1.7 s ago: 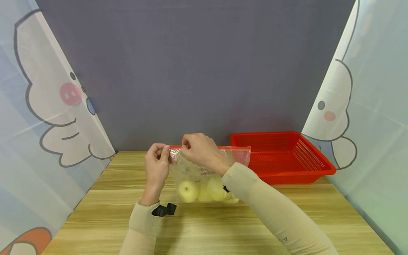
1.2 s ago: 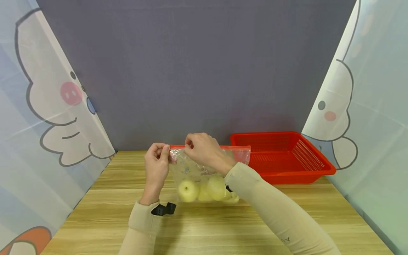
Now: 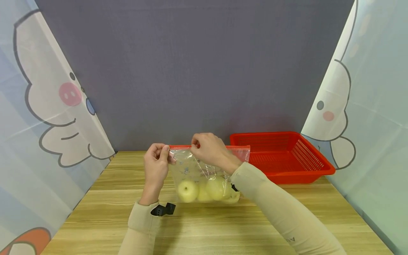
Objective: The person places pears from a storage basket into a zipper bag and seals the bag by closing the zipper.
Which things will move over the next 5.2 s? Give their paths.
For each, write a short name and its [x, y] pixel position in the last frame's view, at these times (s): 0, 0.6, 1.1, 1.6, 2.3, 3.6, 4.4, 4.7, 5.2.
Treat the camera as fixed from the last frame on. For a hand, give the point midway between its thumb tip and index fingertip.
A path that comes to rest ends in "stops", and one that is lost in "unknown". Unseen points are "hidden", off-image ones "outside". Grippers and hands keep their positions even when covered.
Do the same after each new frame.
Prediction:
right hand: [192, 150] [196, 149] [199, 148] [203, 147] [206, 146] [215, 147] [221, 146] [224, 146] [226, 146]

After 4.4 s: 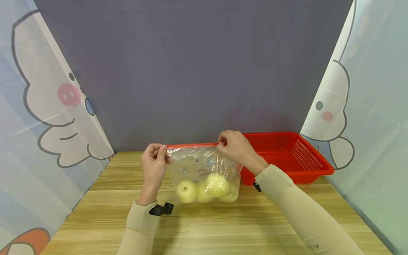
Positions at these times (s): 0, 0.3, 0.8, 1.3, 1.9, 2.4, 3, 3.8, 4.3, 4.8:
right hand: [220, 146] [222, 146] [225, 146] [228, 145] [231, 145] [234, 145] [236, 145] [240, 144] [242, 144] [231, 152]

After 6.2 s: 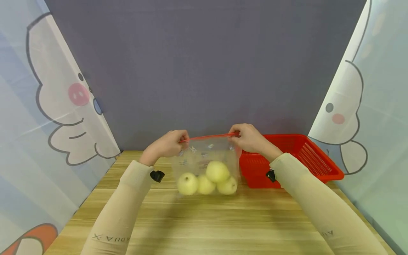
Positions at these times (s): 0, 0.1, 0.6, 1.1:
clear zipper bag of pears: [207, 166] [207, 160] [207, 157] [207, 174]
left hand: [186, 147] [187, 140] [188, 145] [189, 186]
right hand: [228, 140] [228, 135] [228, 143] [227, 186]

